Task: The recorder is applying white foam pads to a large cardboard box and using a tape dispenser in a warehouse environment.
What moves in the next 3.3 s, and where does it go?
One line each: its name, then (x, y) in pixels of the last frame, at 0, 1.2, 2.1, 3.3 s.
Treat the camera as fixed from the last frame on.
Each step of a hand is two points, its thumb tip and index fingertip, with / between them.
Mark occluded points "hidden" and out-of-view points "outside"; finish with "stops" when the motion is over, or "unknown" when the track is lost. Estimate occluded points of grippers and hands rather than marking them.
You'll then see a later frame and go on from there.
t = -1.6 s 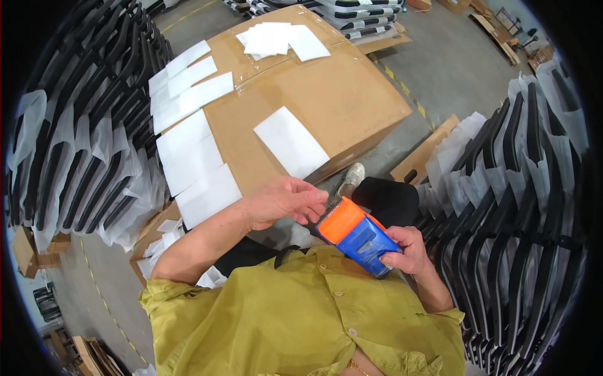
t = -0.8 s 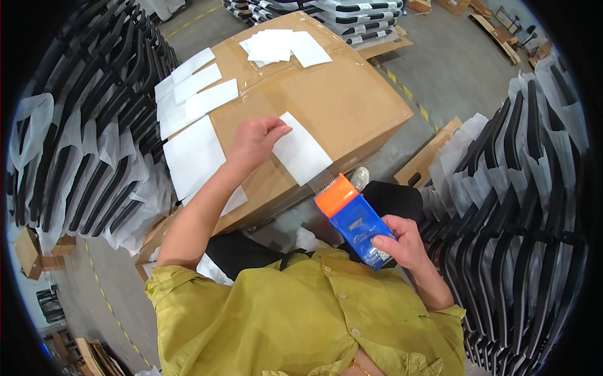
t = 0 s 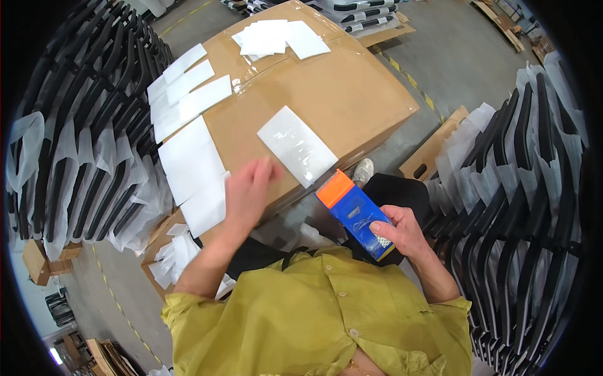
blue and orange tape dispenser: (356, 215) (367, 246) (369, 223) (374, 212)
white foam pad: (297, 147) (398, 260) (215, 123) hidden
left hand: (273, 164)/(276, 162) (361, 230)/(370, 218) (211, 143)/(197, 130) (277, 50)/(268, 51)
right hand: (372, 226)/(366, 223) (377, 224)/(365, 226) (385, 215)/(377, 223) (387, 213)/(380, 220)

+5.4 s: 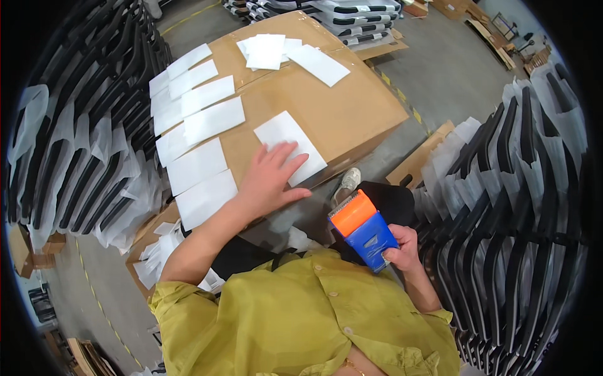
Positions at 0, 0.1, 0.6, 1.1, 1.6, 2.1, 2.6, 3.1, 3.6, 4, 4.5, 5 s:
blue and orange tape dispenser: (365, 232) (361, 235) (357, 239) (357, 230) (339, 214) (345, 219) (355, 240) (369, 247) (363, 226) (360, 223) (364, 222) (361, 218)
white foam pad: (290, 148) (291, 146) (291, 146) (291, 146) (296, 149) (295, 157) (285, 146) (362, 214) (223, 144) stops
left hand: (307, 189)/(305, 158) (323, 191)/(322, 177) (326, 199)/(331, 203) (304, 158)/(305, 162) (287, 134)/(284, 127) (268, 185)/(277, 201) (304, 163)/(307, 162) (306, 211)/(309, 188) (218, 168)/(213, 154) (218, 171)/(213, 156) (264, 202)/(257, 168) (260, 195)/(252, 162)
right hand: (383, 252)/(375, 240) (380, 256)/(373, 242) (375, 261)/(370, 241) (376, 254)/(371, 242) (356, 224)/(350, 225) (363, 227)/(356, 229) (373, 260)/(370, 253) (389, 215)/(374, 223) (379, 222)/(370, 229) (375, 220)/(367, 226) (379, 218)/(369, 222) (377, 213)/(366, 218)

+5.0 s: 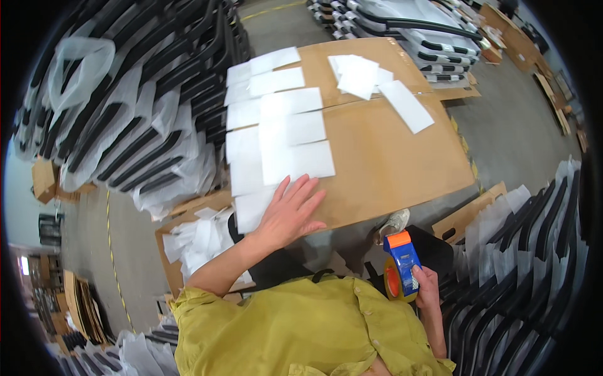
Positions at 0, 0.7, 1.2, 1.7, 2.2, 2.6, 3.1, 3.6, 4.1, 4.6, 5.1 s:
blue and orange tape dispenser: (402, 266) (402, 263) (411, 285) (403, 288) (404, 282) (402, 267) (400, 264) (399, 283) (401, 271) (399, 277) (399, 276)
white foam pad: (358, 76) (366, 75) (375, 189) (375, 189) (375, 189) (376, 192) (376, 194) (380, 198) (416, 368) (293, 203) (295, 204)
left hand: (320, 222)/(322, 190) (354, 94)/(366, 77) (401, 242)/(398, 226) (402, 252)/(401, 257) (385, 204)/(379, 210) (369, 169)/(366, 168) (347, 184)/(342, 183) (391, 224)/(392, 222) (404, 329)/(417, 327) (269, 223)/(277, 201) (292, 224)/(279, 200)
right hand: (418, 266)/(406, 267) (414, 270)/(404, 272) (420, 307)/(415, 296) (412, 314)/(411, 297) (416, 305)/(413, 294) (415, 285)/(407, 280) (412, 277)/(406, 275) (410, 303)/(406, 296) (417, 273)/(405, 280) (414, 276)/(405, 280) (413, 276)/(403, 278)

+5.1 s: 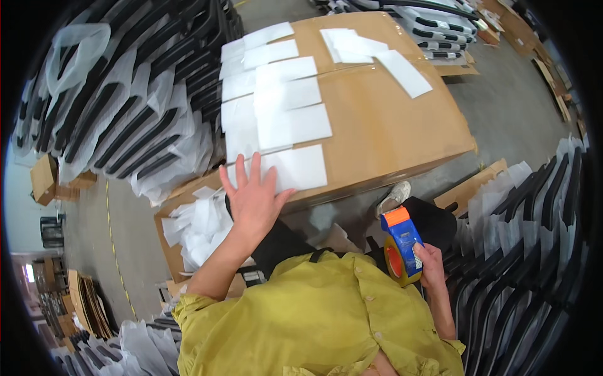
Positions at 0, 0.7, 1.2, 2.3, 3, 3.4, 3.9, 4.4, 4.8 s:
blue and orange tape dispenser: (402, 245) (417, 235) (414, 252) (400, 246) (397, 236) (405, 241) (416, 235) (408, 236) (407, 229)
white foam pad: (404, 73) (406, 85) (381, 151) (381, 151) (380, 158) (381, 148) (461, 308) outside (294, 27)
left hand: (289, 190)/(274, 166) (393, 96)/(408, 92) (388, 198)/(396, 181) (374, 138)/(370, 138) (350, 179)/(353, 197) (396, 174)/(392, 170) (421, 272)/(429, 270) (292, 13)/outside (283, 39)/(280, 28)
right hand: (417, 245)/(407, 248) (428, 244)/(420, 247) (427, 278)/(422, 265) (411, 270)/(406, 265) (410, 248)/(400, 250) (412, 264)/(405, 262) (432, 248)/(421, 255) (423, 236)/(414, 240) (421, 229)/(414, 237)

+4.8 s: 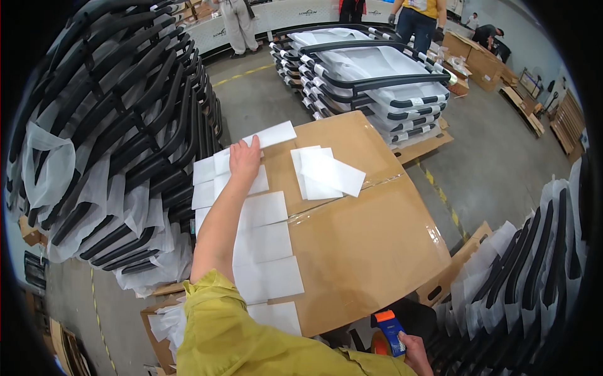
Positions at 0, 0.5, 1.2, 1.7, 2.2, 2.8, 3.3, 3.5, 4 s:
blue and orange tape dispenser: (388, 335) (390, 335) (390, 337) (406, 344) (390, 369) (389, 360) (401, 344) (394, 335) (390, 351)
white foam pad: (334, 174) (334, 174) (341, 177) (351, 271) (349, 295) (349, 295) (352, 286) (349, 281) (352, 312)
left hand: (258, 152)/(254, 138) (273, 157)/(261, 151) (341, 193)/(343, 174) (338, 279)/(362, 269) (377, 355)/(380, 350) (372, 334)/(368, 339) (341, 264)/(336, 263) (335, 258)/(331, 255) (339, 326)/(344, 332)
right hand: (402, 333)/(395, 341) (403, 334)/(396, 340) (401, 338)/(394, 344) (417, 356)/(409, 351) outside/(400, 374) outside/(399, 368) (415, 355)/(410, 352) (406, 343)/(400, 337) (403, 358)/(397, 355)

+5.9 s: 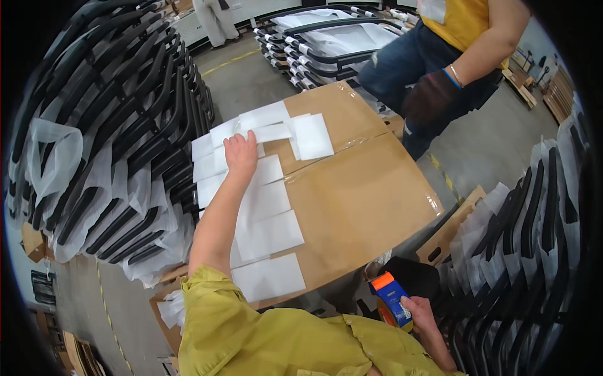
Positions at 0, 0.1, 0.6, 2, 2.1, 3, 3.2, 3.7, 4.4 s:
blue and orange tape dispenser: (392, 301) (391, 298) (386, 298) (407, 317) (403, 322) (388, 313) (396, 316) (380, 282) (376, 292)
white foam pad: (264, 134) (268, 136) (268, 137) (274, 145) stops
white foam pad: (314, 136) (314, 136) (314, 136) (351, 226) (352, 230) (352, 230) (352, 230) (346, 222) (346, 237)
left hand: (252, 146)/(249, 134) (256, 148)/(253, 135) (258, 148)/(254, 137) (344, 256)/(337, 238) (377, 285)/(377, 274) (372, 275)/(368, 277) (347, 228)/(343, 228) (337, 202)/(336, 191) (357, 311)/(349, 286)
right hand: (404, 298)/(400, 307) (403, 296)/(399, 305) (398, 297)/(395, 305) (420, 332)/(413, 324) (418, 338)/(413, 328) (404, 332)/(401, 326) (410, 329)/(406, 326) (392, 289)/(389, 291) (395, 292)/(385, 295)

